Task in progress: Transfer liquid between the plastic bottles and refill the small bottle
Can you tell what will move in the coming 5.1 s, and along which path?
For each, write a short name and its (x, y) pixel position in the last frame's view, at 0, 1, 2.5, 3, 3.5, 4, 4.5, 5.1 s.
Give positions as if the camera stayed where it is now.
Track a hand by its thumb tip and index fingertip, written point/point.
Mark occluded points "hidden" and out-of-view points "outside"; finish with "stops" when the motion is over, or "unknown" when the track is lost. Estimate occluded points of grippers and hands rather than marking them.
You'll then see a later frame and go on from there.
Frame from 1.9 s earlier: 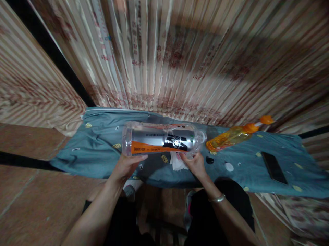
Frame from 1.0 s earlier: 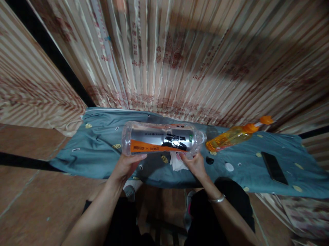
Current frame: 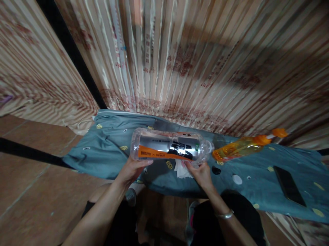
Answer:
small clear plastic bottle: (197, 163) hidden (195, 156) stops

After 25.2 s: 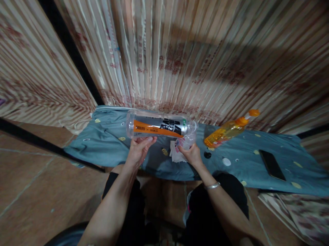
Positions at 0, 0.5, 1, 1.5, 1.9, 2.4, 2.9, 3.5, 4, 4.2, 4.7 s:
left hand: (155, 138)/(147, 129) (155, 138)/(147, 130) (155, 138)/(147, 134) (155, 138)/(147, 134) (156, 138)/(148, 131) (156, 138)/(148, 136) (155, 137)/(149, 134) (155, 137)/(149, 134) (156, 137)/(148, 132) (156, 137)/(148, 130) (156, 137)/(148, 134)

